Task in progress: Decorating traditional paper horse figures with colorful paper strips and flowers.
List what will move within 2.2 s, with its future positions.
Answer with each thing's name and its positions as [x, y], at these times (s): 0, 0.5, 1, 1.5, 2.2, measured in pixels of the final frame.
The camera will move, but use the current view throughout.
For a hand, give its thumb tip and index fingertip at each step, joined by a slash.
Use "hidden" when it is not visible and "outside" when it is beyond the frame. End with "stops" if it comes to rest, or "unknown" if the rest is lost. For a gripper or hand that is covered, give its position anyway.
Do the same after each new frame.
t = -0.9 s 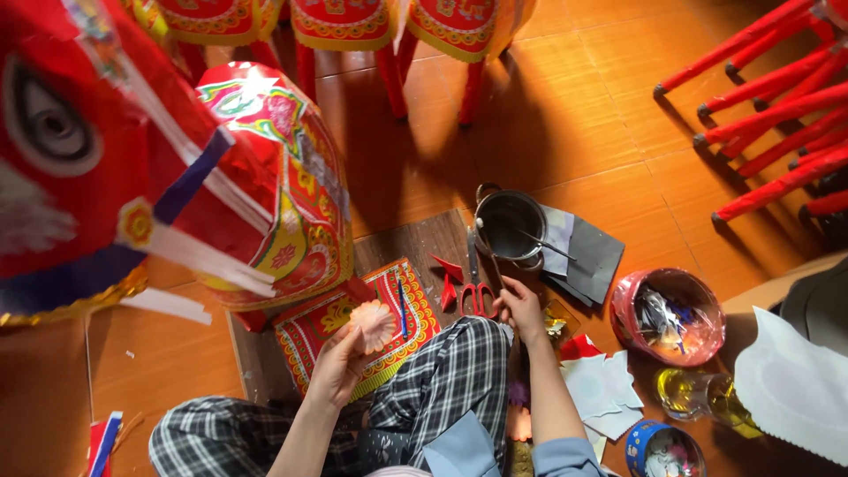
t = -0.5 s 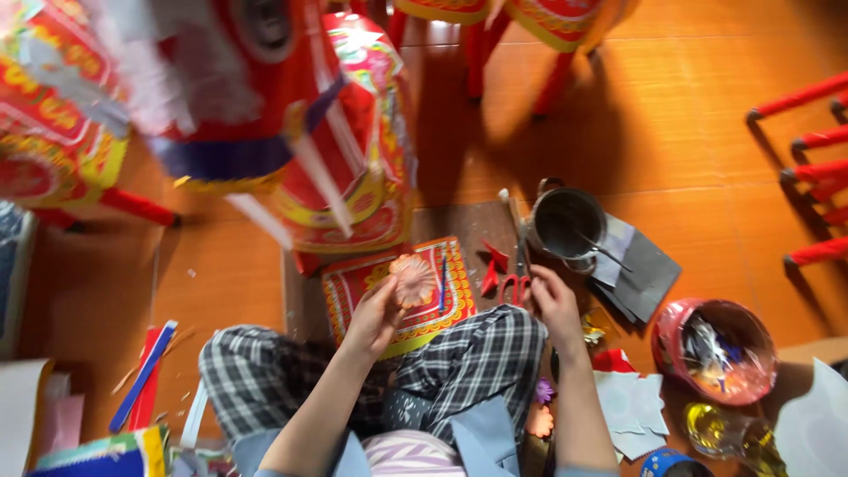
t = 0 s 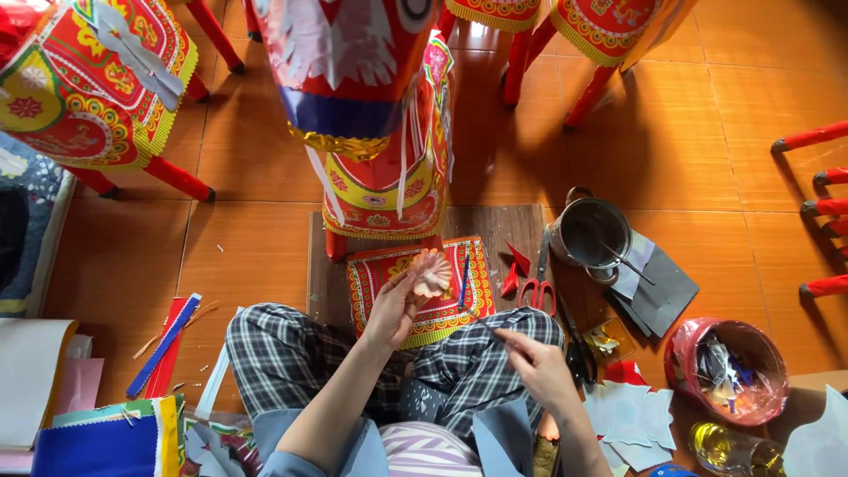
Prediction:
pink paper flower: [429, 273] [443, 282] [448, 258] [406, 271] outside
thin wooden glue stick: [476, 315] [590, 247] [568, 273] [568, 273] hidden
left hand: [414, 270]/[416, 272] [423, 276]/[438, 268] [404, 258]/[441, 242] [397, 288]/[388, 293] outside
right hand: [510, 357]/[496, 336] [603, 284]/[602, 282] [454, 280]/[446, 277] [412, 299]/[420, 282] outside

